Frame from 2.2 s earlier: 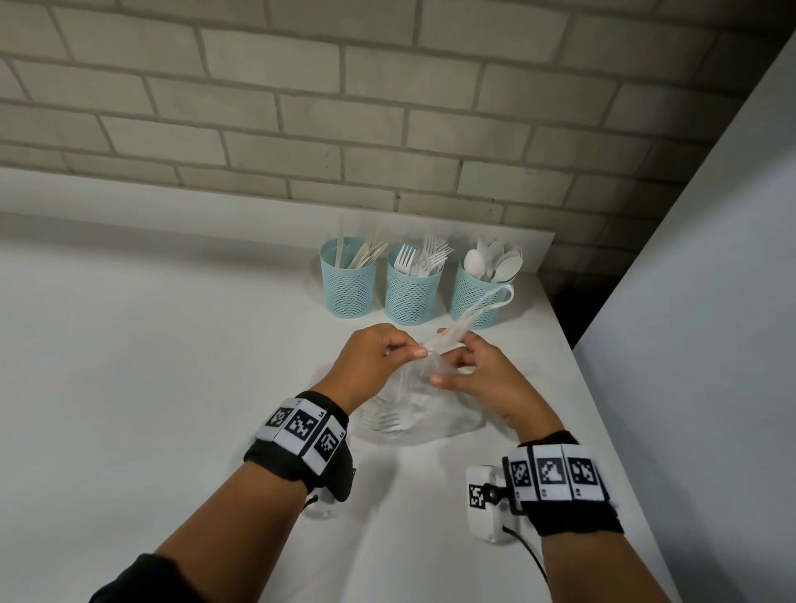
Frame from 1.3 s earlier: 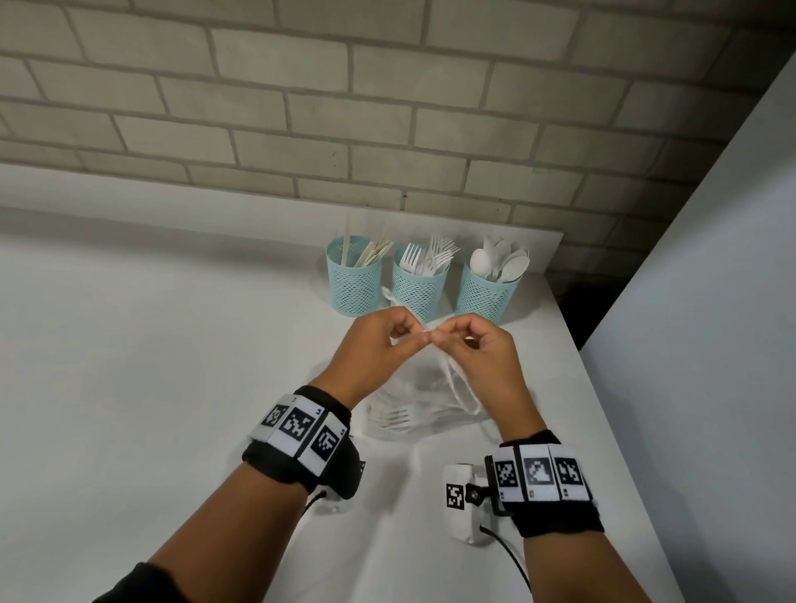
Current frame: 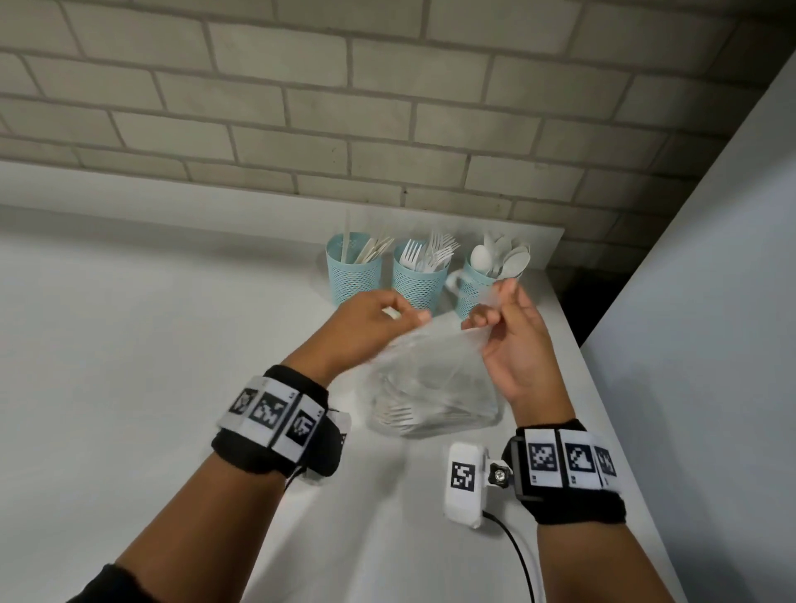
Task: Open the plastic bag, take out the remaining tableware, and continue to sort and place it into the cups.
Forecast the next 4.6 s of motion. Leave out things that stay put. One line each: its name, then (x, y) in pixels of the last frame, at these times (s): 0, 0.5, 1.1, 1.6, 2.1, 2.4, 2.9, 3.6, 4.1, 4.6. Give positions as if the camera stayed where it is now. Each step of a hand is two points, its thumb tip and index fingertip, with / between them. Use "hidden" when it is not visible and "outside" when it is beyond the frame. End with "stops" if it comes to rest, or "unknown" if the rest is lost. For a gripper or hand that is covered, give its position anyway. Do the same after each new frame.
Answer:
clear plastic bag: (429, 383) (433, 397) (429, 394) (424, 389) (425, 382) (425, 384) (414, 393) (425, 379) (420, 381) (425, 387)
left hand: (429, 308)/(414, 327) (411, 336)/(403, 342) (420, 333)/(399, 328) (405, 325)/(393, 319) (369, 320)/(381, 327) (356, 321)/(363, 336) (400, 380)/(368, 363) (354, 345)/(369, 349) (378, 369)/(389, 362) (356, 379)/(377, 347)
right hand: (506, 280)/(495, 290) (432, 349)/(440, 352) (435, 355)/(453, 357) (444, 361)/(459, 366) (480, 352)/(484, 340) (485, 338)/(485, 345) (430, 367)/(457, 366) (483, 377)/(495, 368) (444, 375)/(457, 341) (488, 379)/(484, 358)

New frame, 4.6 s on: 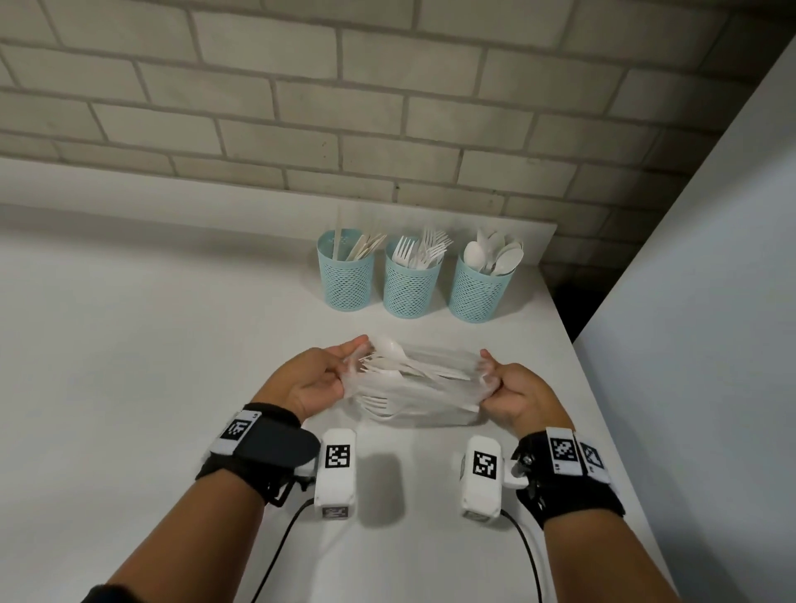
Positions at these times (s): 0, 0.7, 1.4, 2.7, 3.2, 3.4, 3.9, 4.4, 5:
clear plastic bag: (418, 385) (404, 389) (398, 404) (421, 406) stops
bunch of white plastic spoons: hidden hidden hidden (452, 297) (429, 307) (422, 312) (409, 315) (409, 315) (402, 305)
bunch of white plastic forks: hidden hidden hidden (452, 322) (424, 330) (417, 338) (408, 340) (406, 338) (398, 328)
left hand: (349, 378)/(369, 345) (371, 365)/(369, 337) (366, 367)/(384, 338) (415, 339)/(402, 303) (441, 321)/(456, 333) (429, 319)/(443, 349) (408, 315)/(427, 333) (400, 318)/(422, 334) (390, 312)/(413, 341)
right hand: (482, 376)/(478, 355) (421, 361)/(427, 361) (402, 409)/(411, 377) (435, 285)/(421, 298) (418, 284)/(395, 306) (410, 287)/(390, 312) (425, 299)/(420, 297) (429, 298)/(431, 282) (415, 280)/(427, 269)

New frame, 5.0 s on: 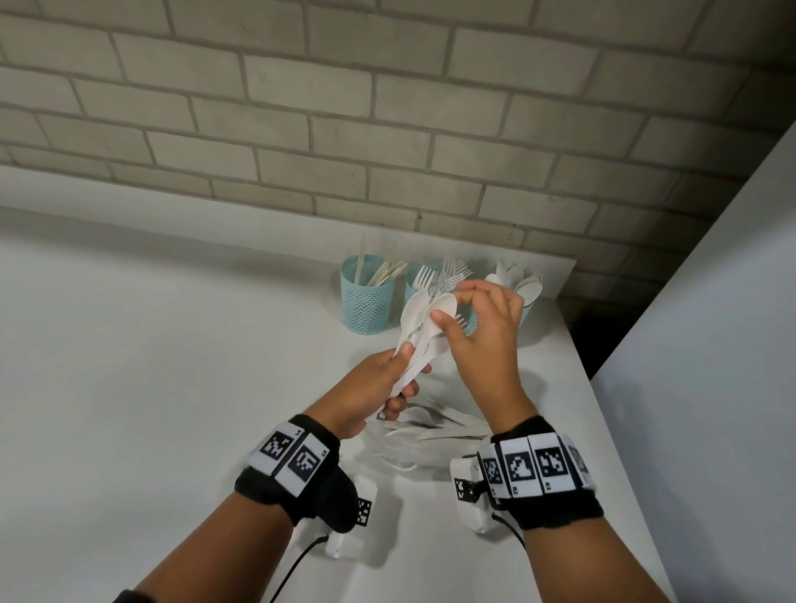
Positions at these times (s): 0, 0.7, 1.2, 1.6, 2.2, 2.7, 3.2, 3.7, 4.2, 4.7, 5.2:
bunch of white plastic spoons: (420, 333) (465, 312) (489, 294) (544, 260) hidden hidden hidden hidden hidden hidden hidden
bunch of white plastic forks: (415, 356) (447, 346) (460, 333) (456, 326) (450, 320) (434, 326) (426, 330) (438, 322) (455, 253) (430, 276) (435, 276)
left hand: (409, 339)/(430, 370) (437, 341)/(448, 366) (447, 330)/(464, 344) (443, 334)/(456, 348) (437, 332)/(451, 343) (429, 336)/(443, 331) (417, 333)/(439, 327) (418, 341)/(437, 359) (404, 386)/(415, 387) (385, 376)/(407, 383) (376, 368)/(402, 378)
right hand: (434, 310)/(447, 300) (484, 281)/(481, 272) (514, 256)/(512, 253) (593, 227)/(587, 221) (509, 251)/(520, 238) (452, 307)/(451, 293) (436, 306)/(437, 300) (443, 289)/(444, 291) (473, 219)/(477, 218) (421, 263)/(426, 253) (434, 411)/(430, 395)

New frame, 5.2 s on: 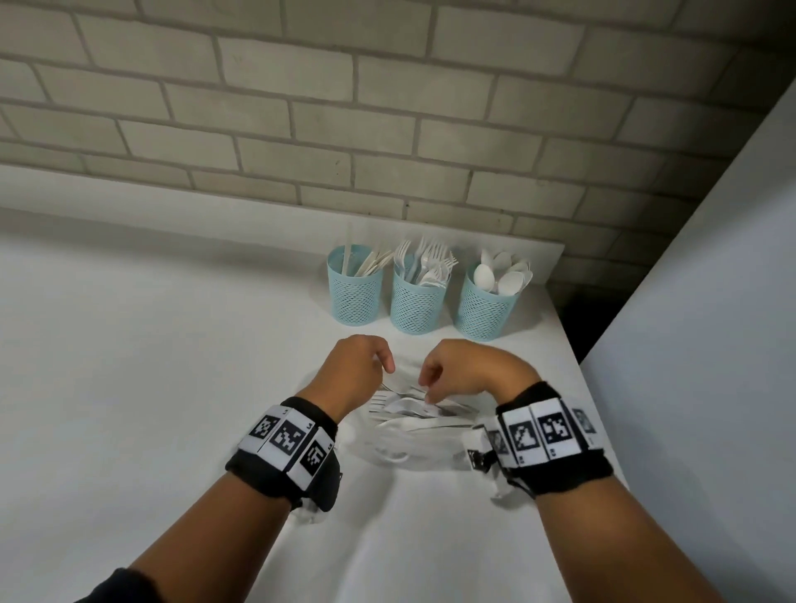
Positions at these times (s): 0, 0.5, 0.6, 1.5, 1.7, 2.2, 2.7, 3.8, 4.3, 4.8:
pair of white plastic knives: hidden hidden hidden hidden hidden (458, 364) (428, 359) (408, 329) (395, 270) (369, 249)
white plastic fork: hidden hidden hidden hidden hidden (453, 325) (429, 310) (376, 312) (338, 307) (324, 311)
white plastic spoon: hidden hidden hidden hidden hidden (442, 305) (418, 294) (368, 302) (332, 292) (324, 292)
left hand: (366, 359)/(392, 369) (377, 353)/(396, 342) (380, 352)/(399, 341) (374, 350)/(397, 341) (370, 349)/(393, 341) (401, 341)/(414, 323) (438, 333)/(446, 349) (388, 336)/(414, 333) (348, 329)/(371, 318) (332, 309)/(354, 314)
right hand: (426, 400)/(421, 385) (400, 427)/(412, 411) (400, 425)/(408, 405) (391, 432)/(396, 397) (390, 420)/(401, 409) (439, 302)/(429, 315) (422, 275)/(406, 295) (411, 300)/(406, 303) (407, 238)/(409, 236) (371, 228)/(375, 212)

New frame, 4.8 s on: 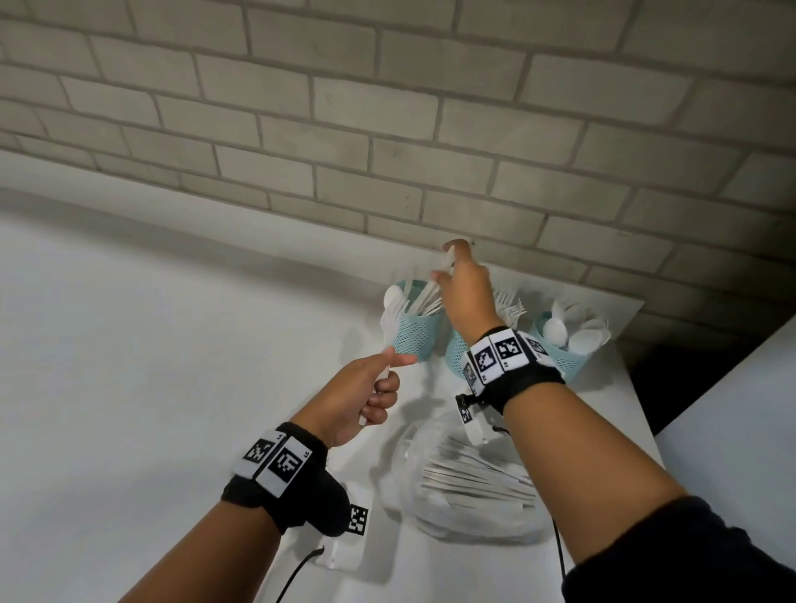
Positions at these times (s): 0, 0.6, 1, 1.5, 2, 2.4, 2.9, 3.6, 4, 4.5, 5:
clear plastic bag: (470, 479) (470, 479) (470, 479) (470, 479) (470, 479) (470, 479) (471, 486) (445, 497) (444, 501) (457, 508) (464, 499)
white plastic fork: (386, 351) (412, 351) (531, 291) hidden hidden hidden hidden hidden hidden hidden hidden
white plastic spoon: (388, 331) (409, 343) (453, 348) (459, 350) (527, 337) (597, 323) hidden hidden hidden hidden hidden
few white plastic knives: hidden hidden hidden hidden hidden hidden hidden hidden hidden (474, 449) (517, 429)
few white plastic forks: hidden hidden hidden hidden hidden hidden hidden hidden hidden (460, 440) (494, 399)
left hand: (394, 350)/(415, 357) (413, 348)/(428, 372) (448, 360)/(468, 382) (449, 357)/(475, 378) (475, 368)/(478, 377) (448, 432)/(469, 431) (424, 396)/(455, 408) (417, 425)/(448, 412) (412, 431)/(442, 415) (415, 436)/(453, 423) (442, 438)/(456, 399)
right hand: (439, 268)/(445, 251) (416, 319)/(433, 333) (590, 252)/(577, 254) (491, 308)/(491, 301) (538, 297)/(553, 288) (596, 311)/(599, 305) (463, 460)/(450, 448) (439, 489)/(457, 441) (441, 490)/(473, 474) (444, 478)/(465, 474) (477, 412)/(476, 441)

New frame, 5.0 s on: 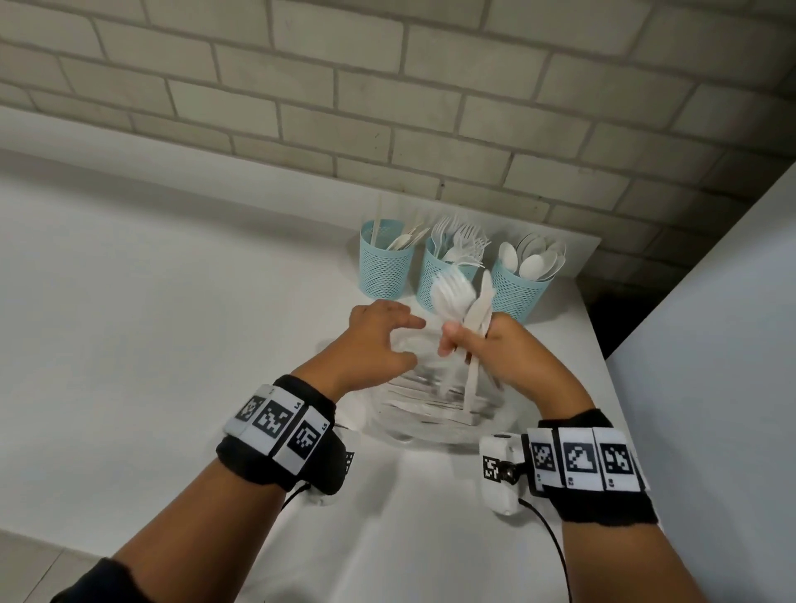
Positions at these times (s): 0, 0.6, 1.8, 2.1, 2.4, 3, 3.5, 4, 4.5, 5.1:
few white plastic knives: (478, 336) (440, 307) (396, 299) (396, 292) (406, 265) (392, 228) hidden hidden hidden hidden
few white plastic forks: (458, 311) (445, 290) (392, 279) (385, 269) (376, 262) (364, 257) (396, 269) (445, 260) (454, 242) (449, 245)
white plastic spoon: (446, 311) (428, 285) (378, 275) (370, 266) (358, 262) (342, 258) (374, 264) (391, 280) (394, 277) (463, 267)
left hand: (411, 351)/(424, 318) (452, 306)/(466, 322) (390, 278)/(406, 302) (389, 275)/(399, 291) (374, 272)/(387, 283) (349, 265)/(372, 276) (384, 273)/(404, 281) (397, 286)/(419, 298) (388, 271)/(420, 292) (421, 289)/(418, 287)
right hand: (442, 323)/(442, 350) (437, 258)/(404, 285) (401, 255)/(409, 259) (394, 260)/(402, 257) (407, 233)/(416, 229) (401, 211)/(404, 221) (399, 251)/(408, 234) (458, 233)/(471, 216) (448, 236)/(460, 217) (465, 234)/(477, 221)

